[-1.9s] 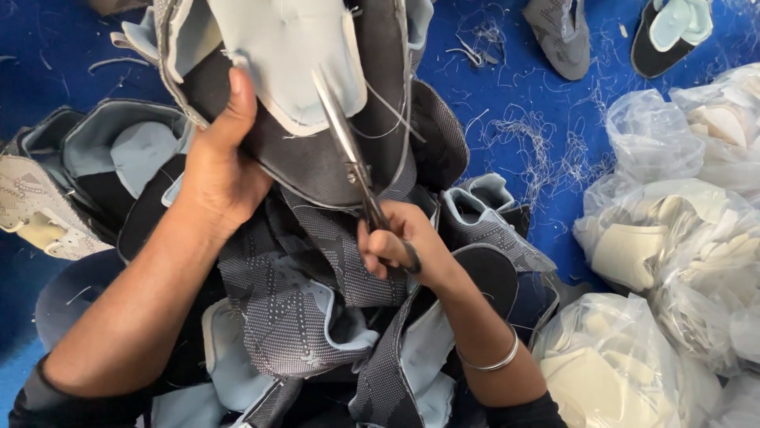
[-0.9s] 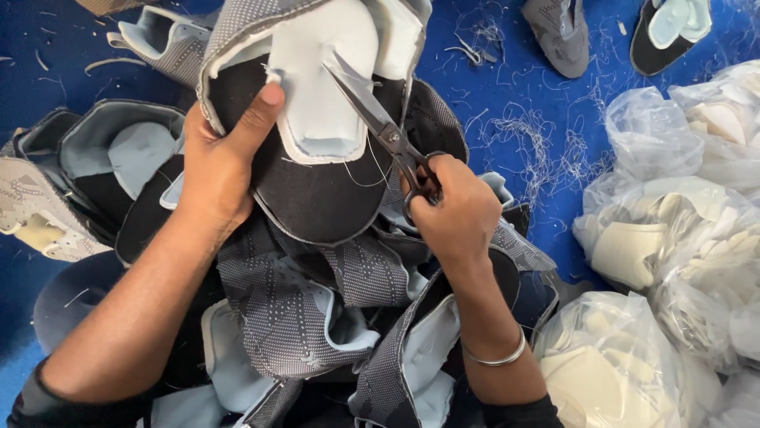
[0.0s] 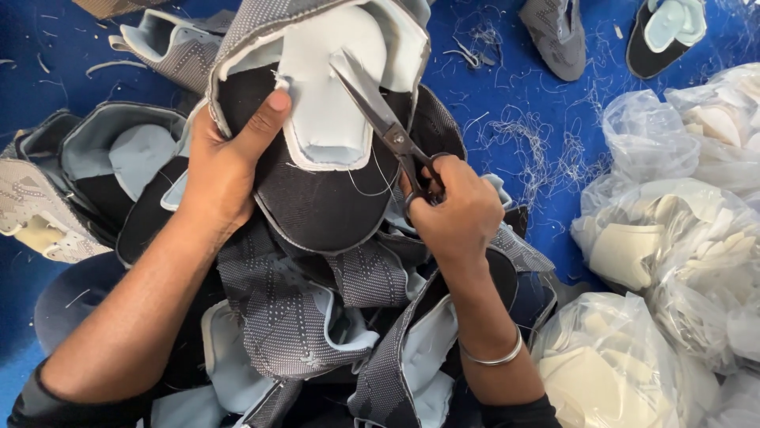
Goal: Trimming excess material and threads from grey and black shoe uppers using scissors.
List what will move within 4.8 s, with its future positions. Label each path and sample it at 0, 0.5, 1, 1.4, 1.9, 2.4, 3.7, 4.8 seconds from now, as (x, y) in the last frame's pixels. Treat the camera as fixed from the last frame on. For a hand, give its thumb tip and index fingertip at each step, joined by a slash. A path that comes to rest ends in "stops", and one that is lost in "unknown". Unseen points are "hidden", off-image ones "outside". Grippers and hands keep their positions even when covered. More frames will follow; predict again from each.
metal scissors with dark handles: (395, 138) (410, 133) (458, 117) (498, 125) hidden hidden (505, 155) (519, 167)
grey and black knit shoe upper: (318, 119) (320, 119) (333, 96) (340, 97) (296, 100) (294, 100) (362, 217) (407, 185)
left hand: (278, 101)/(287, 86) (262, 93)/(284, 84) (328, 146)/(287, 83) (329, 155)/(299, 85) (298, 120)/(272, 79) (301, 121)/(276, 80) (321, 165)/(278, 89) (346, 173)/(353, 143)
right hand: (407, 175)/(432, 173) (408, 166)/(435, 176) (419, 174)/(420, 172) (438, 188)/(429, 167) (640, 308)/(612, 291) (530, 244)/(507, 238) (458, 215)/(415, 157) (481, 168)/(442, 150)

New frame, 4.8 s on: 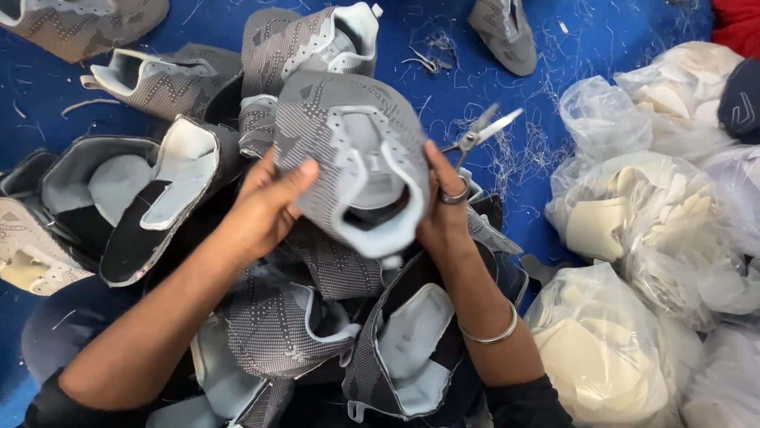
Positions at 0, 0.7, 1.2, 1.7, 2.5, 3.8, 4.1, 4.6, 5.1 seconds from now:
metal scissors with dark handles: (468, 141) (426, 136) (562, 155) (541, 144) (498, 120) (518, 137) (503, 137) (422, 129) (409, 130)
grey and black knit shoe upper: (354, 160) (338, 249) (492, 140) (655, 26) stops
grey and black knit shoe upper: (390, 131) (390, 131) (390, 131) (458, 113) (380, 185) (345, 154) (345, 174) (322, 122) (293, 120)
left hand: (309, 167)/(315, 141) (225, 114)/(264, 132) (263, 136)/(276, 134) (306, 167)/(298, 135) (311, 183)/(337, 170) (269, 178)/(288, 159) (295, 205)/(305, 181) (300, 185)/(304, 139) (274, 143)/(275, 122)
right hand: (433, 146)/(400, 137) (406, 208)/(368, 178) (553, 129)/(536, 124) (471, 123)/(488, 116) (455, 148)/(414, 132) (440, 149)/(460, 141) (425, 154)/(447, 136) (385, 166)/(384, 172) (380, 173)/(386, 169)

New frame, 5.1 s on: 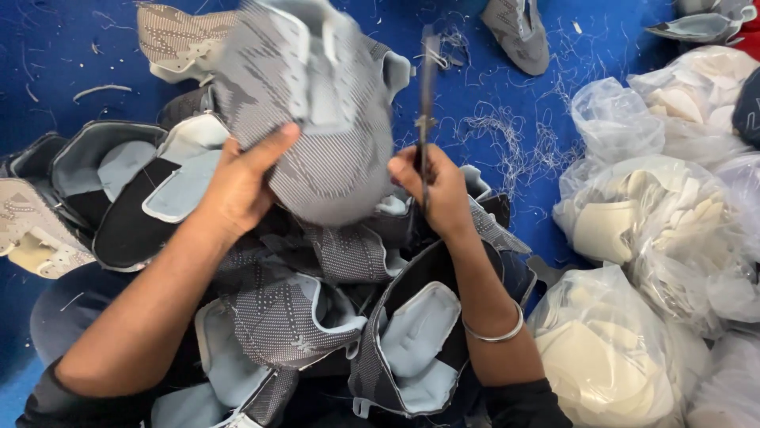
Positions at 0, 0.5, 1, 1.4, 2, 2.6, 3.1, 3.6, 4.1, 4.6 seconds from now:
metal scissors with dark handles: (425, 124) (369, 151) (367, 147) (373, 147) (351, 164) (353, 170) (429, 122) (458, 128) (389, 132) (408, 133)
grey and black knit shoe upper: (309, 109) (258, 77) (266, 81) (264, 86) (271, 109) (275, 133) (279, 127) (322, 133) (294, 125) (310, 126)
left hand: (291, 132)/(290, 111) (255, 103)/(260, 83) (264, 110)/(267, 91) (259, 106)/(258, 81) (259, 123)/(267, 116) (269, 137)/(264, 115) (263, 122)/(263, 93) (267, 131)/(275, 116) (253, 115)/(256, 89) (259, 121)/(283, 102)
right hand: (394, 166)/(399, 163) (360, 189)/(396, 185) (366, 178)/(402, 182) (362, 185)/(408, 188) (352, 192)/(396, 187) (378, 177)/(398, 179) (402, 157)/(418, 171) (381, 177)/(389, 169) (365, 184)/(388, 179) (375, 175)/(393, 170)

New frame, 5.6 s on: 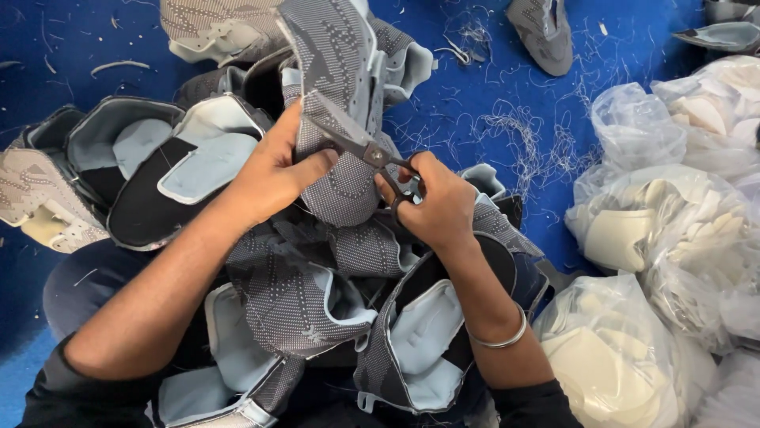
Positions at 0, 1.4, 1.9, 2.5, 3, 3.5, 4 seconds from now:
metal scissors with dark handles: (375, 155) (517, 128) (450, 126) (386, 140) (390, 140) (372, 151) (373, 151)
grey and black knit shoe upper: (335, 107) (401, 112) (325, 88) (288, 75) stops
left hand: (331, 159)/(336, 97) (310, 115)/(332, 146) (289, 101)/(296, 78) (267, 79)/(265, 56) (272, 84)/(274, 61) (291, 92)/(284, 64) (289, 93)/(274, 66)
right hand: (376, 179)/(410, 175) (446, 176)/(430, 130) (411, 164)/(413, 165) (383, 178)/(423, 173) (406, 166)/(432, 176) (370, 184)/(412, 181) (373, 180)/(415, 178)

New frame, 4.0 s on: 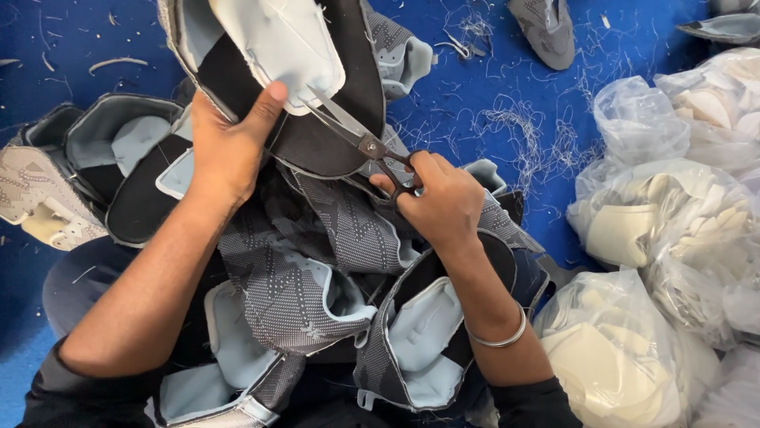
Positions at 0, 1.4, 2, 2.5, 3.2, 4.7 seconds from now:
metal scissors with dark handles: (370, 146) (400, 130) (394, 130) (399, 130) (401, 126) (450, 109)
grey and black knit shoe upper: (285, 71) (301, 81) (327, 100) (330, 103) (335, 106) (333, 82)
left hand: (284, 88)/(269, 60) (268, 77)/(276, 63) (296, 103)/(297, 90) (298, 103)/(300, 93) (303, 111)/(308, 99) (329, 147)/(315, 112)
right hand: (371, 176)/(414, 174) (383, 170)/(434, 179) (391, 157)/(432, 169) (402, 153)/(433, 165) (428, 158)/(439, 162) (448, 151)/(411, 167)

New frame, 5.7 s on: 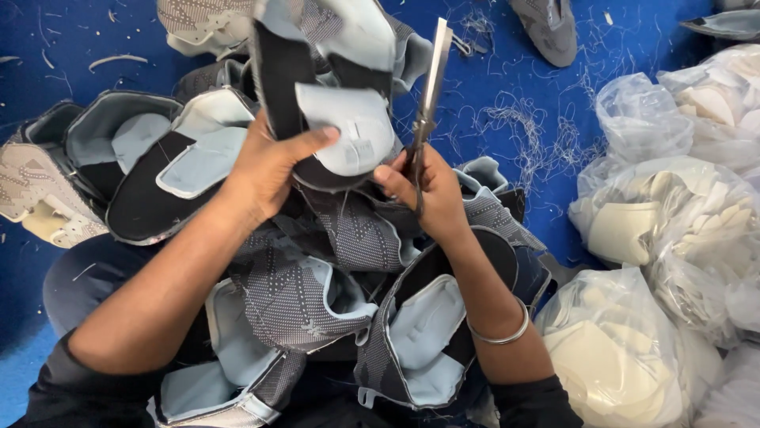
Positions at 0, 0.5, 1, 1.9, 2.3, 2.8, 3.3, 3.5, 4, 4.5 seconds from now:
metal scissors with dark handles: (423, 126) (378, 139) (382, 135) (382, 144) (377, 143) (389, 137) (383, 140) stops
grey and black knit shoe upper: (327, 95) (267, 60) (276, 63) (260, 61) (265, 66) (267, 65) (274, 69) (278, 73) (286, 74) (291, 79)
left hand: (332, 136)/(318, 104) (290, 87)/(257, 45) (300, 98)/(272, 62) (284, 85)/(252, 43) (289, 91)/(253, 55) (289, 91)/(267, 57) (293, 98)/(261, 64) (292, 100)/(268, 64) (294, 106)/(271, 71) (299, 115)/(280, 74)
right hand: (381, 176)/(396, 172) (376, 179)/(417, 168) (417, 163)/(427, 168) (414, 164)/(428, 164) (412, 165)/(421, 169) (380, 169)/(428, 170) (383, 167)/(424, 166) (387, 165)/(425, 169) (384, 169)/(428, 168) (384, 171)/(424, 172)

